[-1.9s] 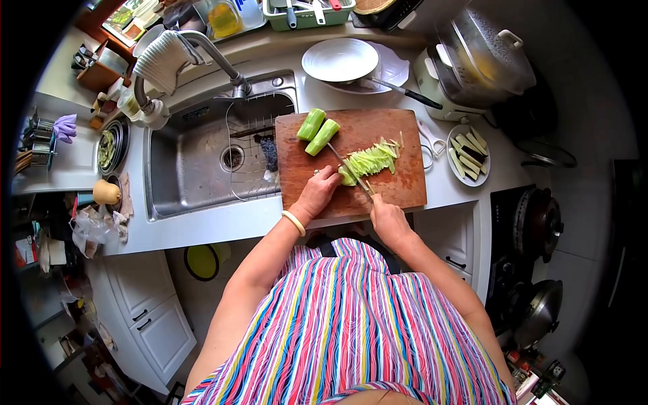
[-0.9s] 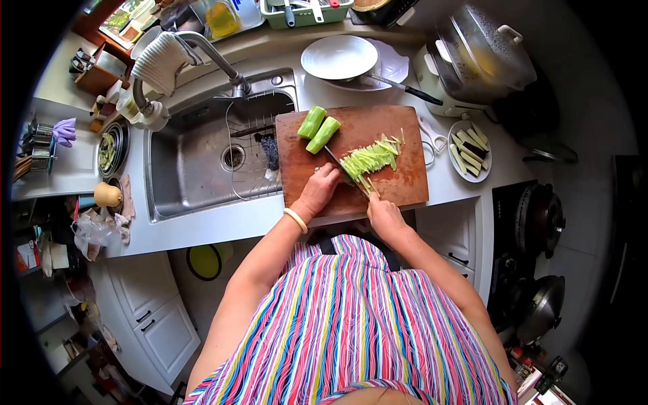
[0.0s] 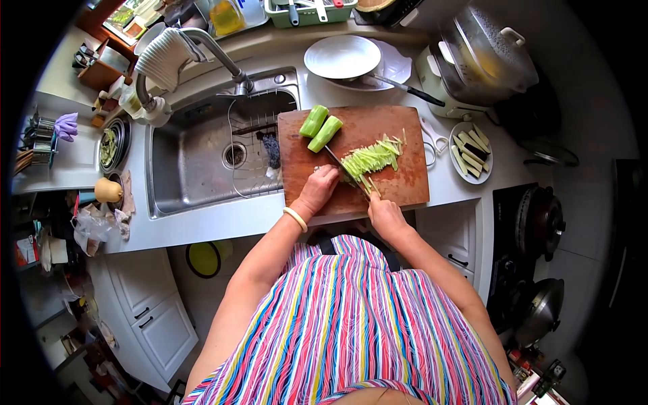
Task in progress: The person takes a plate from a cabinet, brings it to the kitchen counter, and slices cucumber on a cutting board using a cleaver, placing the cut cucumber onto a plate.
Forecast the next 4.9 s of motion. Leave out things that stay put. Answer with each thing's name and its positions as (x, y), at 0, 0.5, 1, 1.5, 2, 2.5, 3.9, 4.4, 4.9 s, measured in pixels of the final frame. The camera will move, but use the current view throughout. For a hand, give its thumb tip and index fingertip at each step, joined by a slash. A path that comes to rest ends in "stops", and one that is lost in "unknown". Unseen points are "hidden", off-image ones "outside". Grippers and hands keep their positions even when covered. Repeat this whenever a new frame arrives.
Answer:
steel cleaver with black handle: (349, 172) (348, 173) (351, 176) (347, 174) (349, 176) (388, 160) (382, 73) (373, 56) (381, 40)
pile of shredded cucumber: (372, 158) (372, 158) (372, 158) (372, 158) (372, 158) (372, 158) (365, 51) (355, 47) (340, 57)
left hand: (338, 179)/(338, 176) (337, 181)/(338, 177) (337, 179)/(338, 175) (337, 180)/(339, 176) (335, 181)/(336, 177) (346, 181)/(326, 159) (368, 64)/(359, 57) (356, 44)/(350, 35) (337, 43)/(335, 41)
right hand: (371, 204)/(375, 200) (369, 205)/(373, 202) (369, 204)/(374, 203) (364, 200)/(369, 199) (368, 203)/(373, 200) (400, 192)/(403, 189) (388, 90)/(389, 93) (383, 70)/(384, 75) (400, 66)/(399, 65)

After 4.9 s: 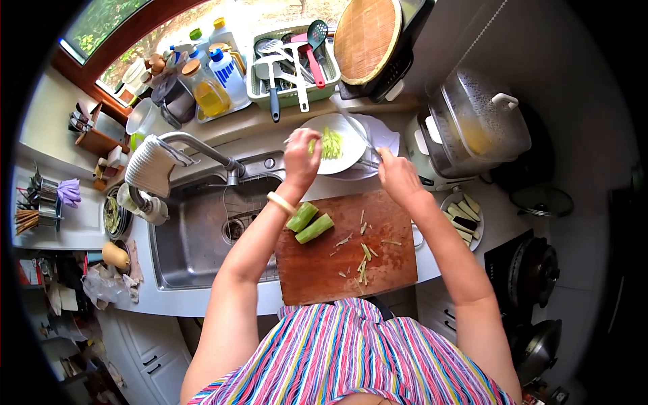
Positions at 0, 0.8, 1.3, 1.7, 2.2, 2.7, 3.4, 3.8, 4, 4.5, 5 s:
steel cleaver with black handle: (362, 134) (340, 157) (352, 152) (358, 176) (380, 243) (419, 249) (366, 271) (372, 191) (365, 155) (368, 145) (386, 160)
small bunch of thin cucumber strips: (364, 260) (364, 260) (364, 260) (364, 260) (364, 260) (356, 263) (358, 201) (357, 157) hidden hidden hidden
left hand: (318, 141)/(316, 139) (351, 135)/(349, 130) (336, 147)/(335, 142) (314, 140)/(311, 139) (326, 262)/(325, 248) (357, 281)/(350, 260) (367, 269)/(351, 253) (362, 166)/(355, 154) (344, 137)/(341, 135) (335, 139)/(341, 134) (339, 147)/(335, 136)
right hand: (383, 163)/(382, 160) (370, 153)/(367, 152) (382, 153)/(381, 152) (399, 186)/(395, 182) (411, 253)/(408, 250) (430, 265)/(431, 273) (378, 294)/(381, 301) (374, 214)/(373, 222) (370, 177)/(370, 184) (373, 169)/(373, 167) (398, 196)/(398, 180)

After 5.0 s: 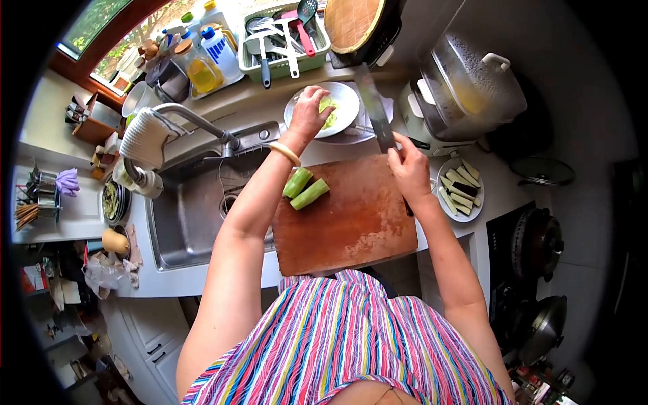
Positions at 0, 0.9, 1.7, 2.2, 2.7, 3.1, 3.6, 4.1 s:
steel cleaver with black handle: (378, 116) (408, 210) (378, 251) (381, 244) (383, 237) (379, 243) stops
peeled cucumber section: (310, 193) (342, 211) (354, 221) (356, 219) (352, 226) (360, 221) stops
left hand: (331, 109)/(327, 99) (342, 217)/(336, 202) (351, 231)/(346, 226) (356, 232)/(344, 227) (358, 232)/(343, 227) (360, 236)/(349, 226) stops
right hand: (392, 152)/(391, 137) (421, 239)/(419, 227) (400, 283)/(394, 268) (400, 277)/(394, 261) (400, 270)/(395, 253) (403, 274)/(395, 257) (406, 279)/(398, 261) (407, 277)/(400, 260)

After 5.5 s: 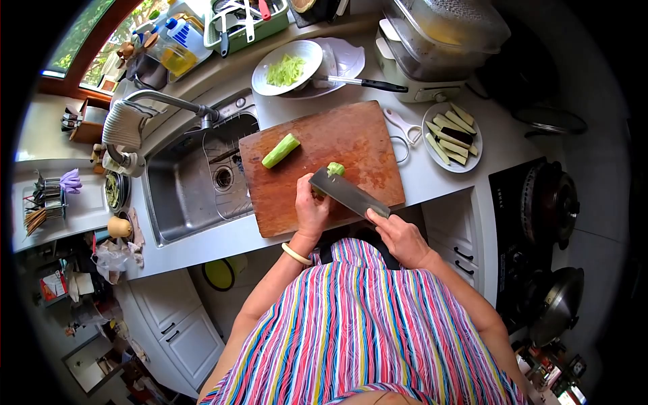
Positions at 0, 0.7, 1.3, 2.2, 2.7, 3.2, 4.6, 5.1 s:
steel cleaver with black handle: (351, 194) (354, 195) (357, 190) (352, 188) (364, 174) (349, 190) (345, 176) (342, 192)
peeled cucumber section: (328, 177) (331, 178) (333, 182) (326, 178) (322, 176) (319, 166) (316, 175) (314, 167)
small clump of cucumber scraps: (332, 171) (335, 174) (341, 171) (335, 173) (348, 154) (330, 172) (327, 159) (323, 174)
left hand: (329, 192)/(320, 176) (331, 194)/(319, 178) (334, 196)/(325, 177) (329, 193)/(318, 177) (326, 186)/(314, 180) (323, 183)/(311, 168) (319, 186)/(306, 174) (319, 182)/(307, 172)
right hand: (380, 230)/(370, 210) (383, 230)/(372, 209) (386, 227)/(376, 206) (381, 224)/(371, 205) (386, 209)/(379, 190) (379, 229)/(368, 209) (371, 210)/(361, 192) (372, 228)/(361, 207)

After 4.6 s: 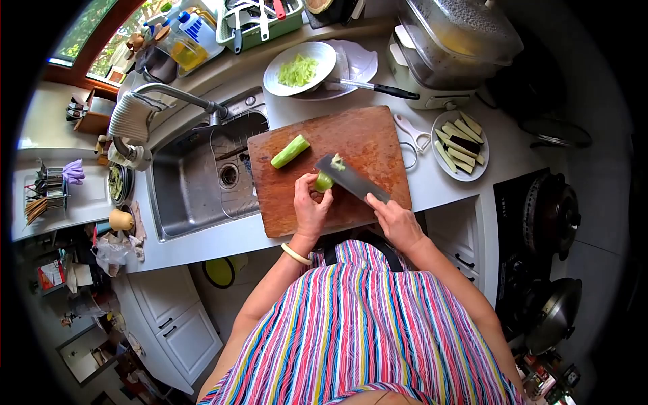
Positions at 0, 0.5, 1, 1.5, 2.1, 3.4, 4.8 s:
steel cleaver with black handle: (354, 180) (352, 196) (346, 183) (341, 176) (339, 185) (344, 183) (341, 188)
peeled cucumber section: (325, 177) (324, 170) (315, 174) (312, 172) (320, 167) (318, 178) (320, 176)
small clump of cucumber scraps: (337, 162) (334, 177) (329, 162) (323, 157) (321, 168) (329, 164) (325, 171)
left hand: (328, 189)/(316, 176) (328, 184)/(316, 174) (319, 180)/(309, 174) (315, 173)/(306, 171) (319, 177)/(307, 167) (322, 183)/(310, 180) (322, 186)/(310, 182)
right hand: (379, 215)/(370, 197) (379, 232)/(370, 212) (371, 219)/(362, 200) (364, 209)/(356, 190) (364, 221)/(355, 202) stops

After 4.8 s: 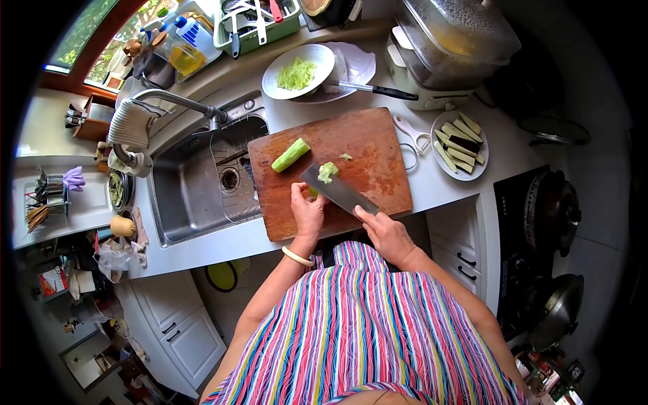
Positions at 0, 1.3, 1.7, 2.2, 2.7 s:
steel cleaver with black handle: (342, 191) (378, 182) (401, 172) (403, 178) (346, 166)
small clump of cucumber scraps: (326, 174) (368, 162) (391, 153) (334, 163) (279, 176)
left hand: (323, 189)/(311, 185) (324, 196)/(313, 179) (336, 164)/(342, 154) (351, 141)/(359, 139) (266, 178)/(271, 169)
right hand: (367, 226)/(358, 206) (398, 220)/(394, 201) (420, 213)/(416, 194) (428, 213)/(421, 200) (385, 191)/(376, 179)

